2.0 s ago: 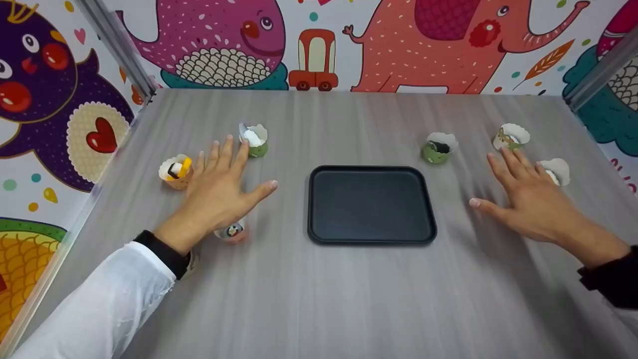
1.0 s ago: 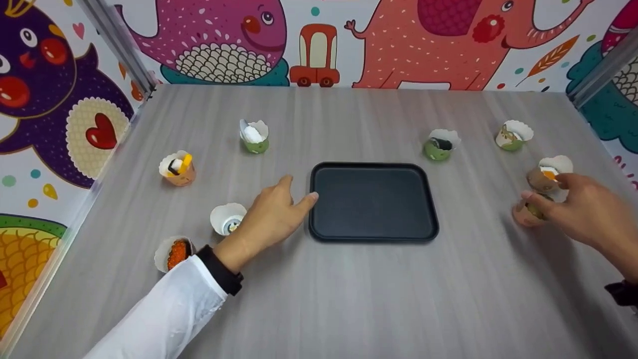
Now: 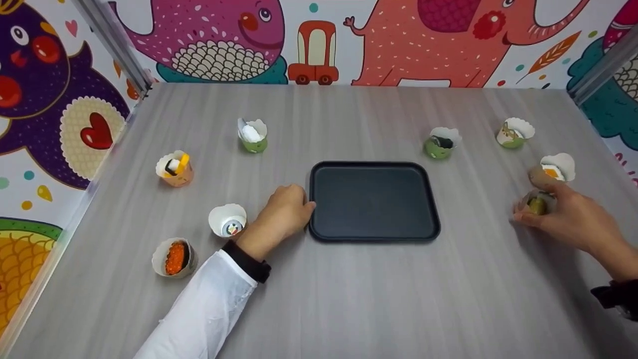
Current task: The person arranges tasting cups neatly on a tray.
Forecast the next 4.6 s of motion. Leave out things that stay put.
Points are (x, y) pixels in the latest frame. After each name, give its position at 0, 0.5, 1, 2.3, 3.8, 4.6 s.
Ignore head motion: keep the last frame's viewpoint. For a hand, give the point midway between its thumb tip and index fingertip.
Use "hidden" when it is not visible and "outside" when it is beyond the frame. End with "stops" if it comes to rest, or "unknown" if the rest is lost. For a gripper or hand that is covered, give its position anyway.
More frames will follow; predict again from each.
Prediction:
brown paper cup with yellow-green sushi: (535, 207) (534, 206) (532, 203) (447, 158) (349, 167) (327, 174)
right hand: (527, 205) (527, 204) (526, 199) (443, 160) (344, 173) (327, 176)

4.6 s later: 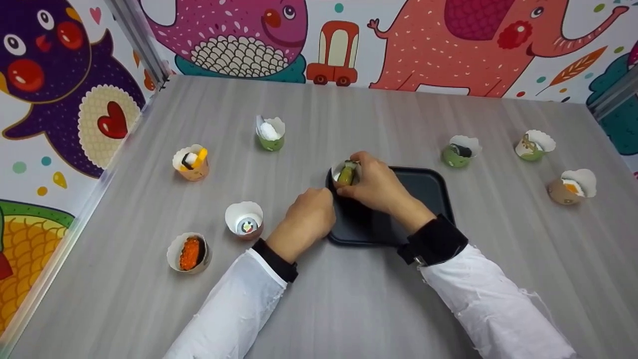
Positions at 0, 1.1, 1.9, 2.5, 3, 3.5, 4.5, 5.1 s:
brown paper cup with orange-centered square sushi: (572, 187) (572, 187) (572, 187) (572, 187) (572, 187) (575, 185) (572, 182) (560, 176)
right hand: (344, 179) (403, 155) (495, 152) (561, 164) (575, 179) (570, 188) (566, 185) (552, 180)

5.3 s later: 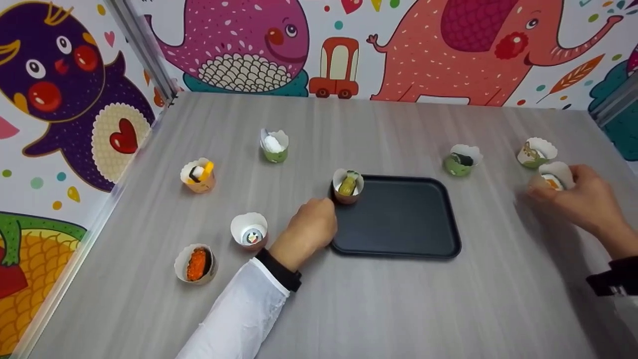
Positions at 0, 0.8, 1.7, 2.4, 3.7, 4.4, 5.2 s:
brown paper cup with orange-centered square sushi: (551, 181) (505, 173) (447, 170) (403, 175) (378, 187) stops
right hand: (546, 184) (497, 176) (442, 174) (398, 182) (378, 190) (399, 174) (455, 153)

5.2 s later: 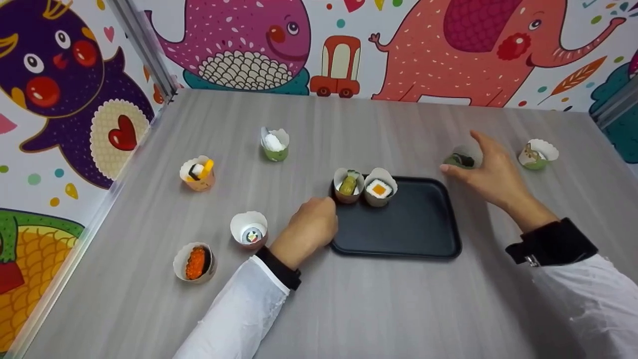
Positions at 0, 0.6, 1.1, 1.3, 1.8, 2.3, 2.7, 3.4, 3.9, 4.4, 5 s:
green paper cup with dark seaweed sushi: (462, 160) (462, 160) (461, 160) (460, 160) (464, 156) (461, 158) (443, 166) (415, 178) (411, 185) stops
right hand: (456, 154) (464, 158) (461, 163) (461, 164) (464, 159) (459, 163) (440, 168) (412, 183) (407, 189) (410, 189) (461, 163)

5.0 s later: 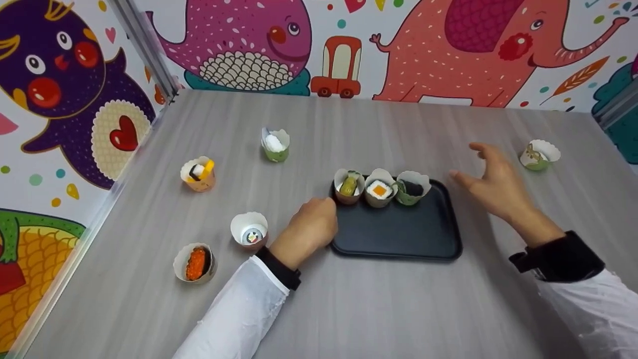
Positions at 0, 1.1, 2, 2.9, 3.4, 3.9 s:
green cartoon paper cup with red-centered sushi: (539, 155) (539, 155) (535, 153) (543, 144) (523, 143) (487, 159)
right hand: (462, 164) (543, 146) (537, 153) (544, 147) (519, 144) (478, 160)

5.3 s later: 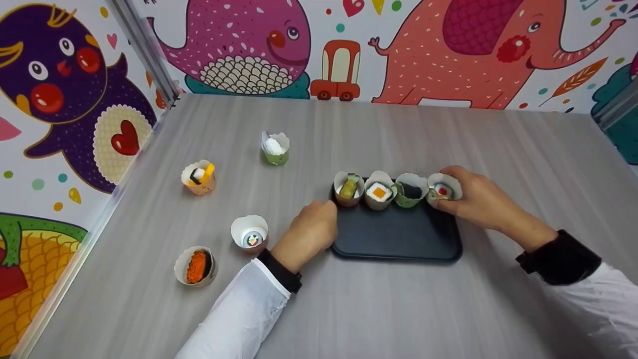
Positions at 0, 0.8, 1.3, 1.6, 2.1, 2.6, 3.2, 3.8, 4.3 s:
left hand: (329, 228) (329, 227) (330, 227) (330, 227) (329, 228) (331, 226) (319, 218) (265, 217) (259, 239)
right hand: (436, 193) (433, 196) (453, 200) (460, 215) (461, 227) (453, 230) stops

